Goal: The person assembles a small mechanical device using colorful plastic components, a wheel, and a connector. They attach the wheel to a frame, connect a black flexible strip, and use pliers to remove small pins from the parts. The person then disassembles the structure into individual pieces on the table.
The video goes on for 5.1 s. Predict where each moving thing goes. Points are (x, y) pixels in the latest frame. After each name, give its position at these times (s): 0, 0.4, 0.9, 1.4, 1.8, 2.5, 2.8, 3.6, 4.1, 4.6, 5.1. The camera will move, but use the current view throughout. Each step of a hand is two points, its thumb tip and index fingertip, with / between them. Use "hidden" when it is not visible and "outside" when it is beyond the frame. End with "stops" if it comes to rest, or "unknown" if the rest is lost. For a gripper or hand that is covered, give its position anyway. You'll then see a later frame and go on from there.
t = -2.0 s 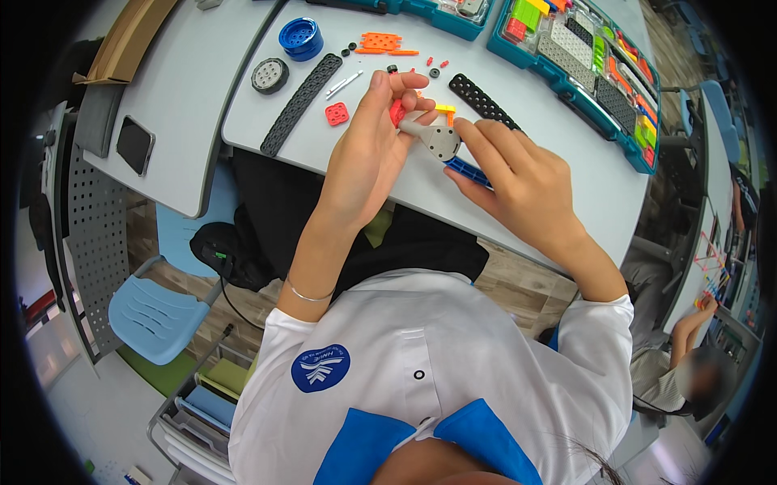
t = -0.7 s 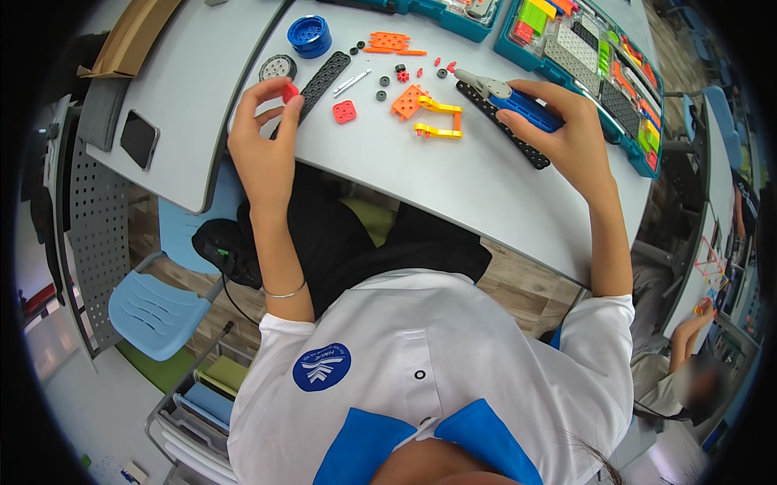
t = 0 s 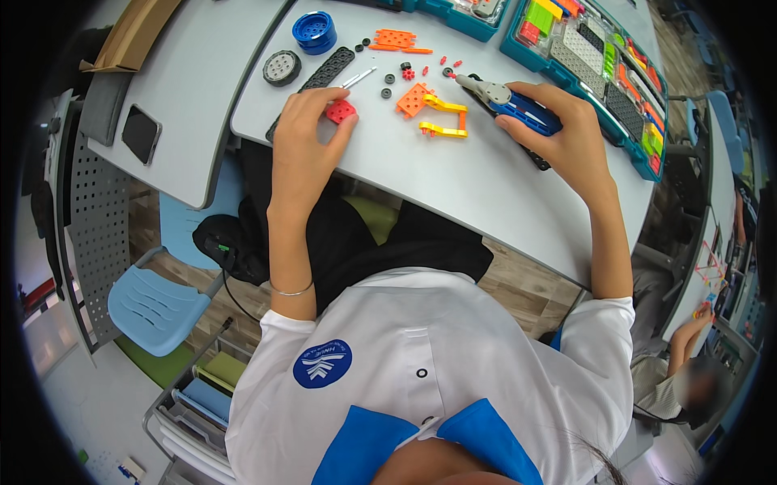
blue and grey pliers: (500, 97) (504, 100) (522, 103) (512, 91) (517, 110) (508, 124) (513, 132) (511, 131) (509, 134) (512, 120) (507, 122)
black perforated strip: (500, 124) (500, 124) (500, 124) (499, 99) (497, 90) (485, 110) (481, 113) (475, 117) (435, 112) (303, 83) (303, 79)
short metal pin: hidden hidden hidden hidden (475, 78) (463, 121) (457, 119) (390, 78) (349, 58) stops
left hand: (351, 115)/(344, 92) (408, 102)/(403, 70) (456, 79)/(462, 70) (436, 74)/(436, 67) (450, 107)/(477, 64) (459, 100)/(464, 100) (455, 93)/(452, 97) (343, 74)/(341, 61) (383, 120)/(378, 102) (262, 130)/(262, 110) (243, 131)/(252, 102)
right hand: (502, 121)/(515, 88) (506, 128)/(513, 92) (539, 126)/(532, 99) (512, 121)/(521, 89) (520, 118)/(519, 88) (518, 129)/(507, 102) (519, 134)/(504, 110) (521, 137)/(501, 111) (508, 144)/(486, 108) (517, 129)/(499, 96) (509, 131)/(496, 98)

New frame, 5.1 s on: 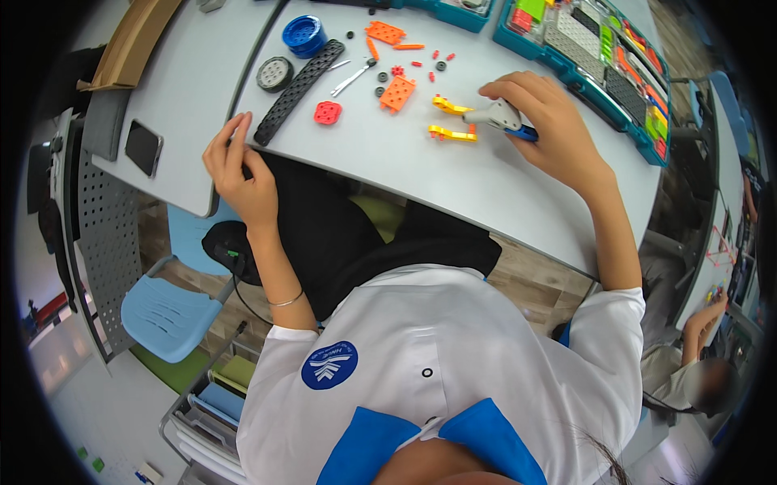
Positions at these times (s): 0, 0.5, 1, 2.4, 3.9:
blue and grey pliers: (505, 118) (477, 129) (478, 165) (474, 156) (497, 104)
yellow and orange frame: (454, 121) (449, 125) (417, 146) (401, 153) (405, 56)
left hand: (242, 144)/(248, 114) (438, 148)/(435, 125) (399, 127)/(421, 111) (430, 143)/(426, 143) (417, 63)/(398, 53)
right hand: (507, 127)/(491, 94) (466, 149)/(469, 111) (460, 191)/(448, 145) (459, 171)/(467, 146) (482, 110)/(469, 120)

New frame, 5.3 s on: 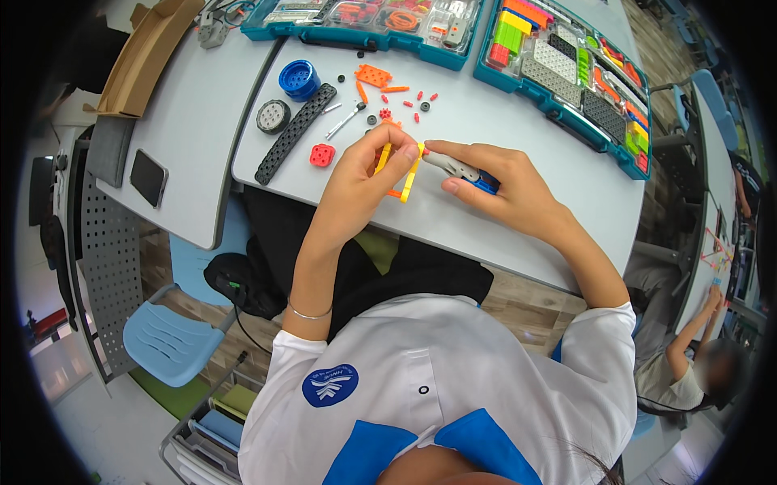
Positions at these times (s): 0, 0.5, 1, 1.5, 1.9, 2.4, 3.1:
blue and grey pliers: (465, 172) (473, 162) (472, 165) (467, 180) (450, 181) (459, 176) (463, 151)
yellow and orange frame: (399, 170) (400, 163) (401, 168) (401, 181) (386, 188) (380, 179) (386, 105)
left hand: (413, 144)/(417, 158) (412, 138)/(417, 148) (413, 144)/(417, 157) (420, 168)/(420, 161) (401, 158)/(403, 156) (420, 171)/(418, 160) (400, 106)/(390, 93)
right hand: (451, 188)/(435, 149) (459, 181)/(445, 139) (458, 183)/(444, 143) (451, 192)/(447, 159) (440, 195)/(441, 184) (447, 189)/(445, 180) (453, 155)/(446, 172)

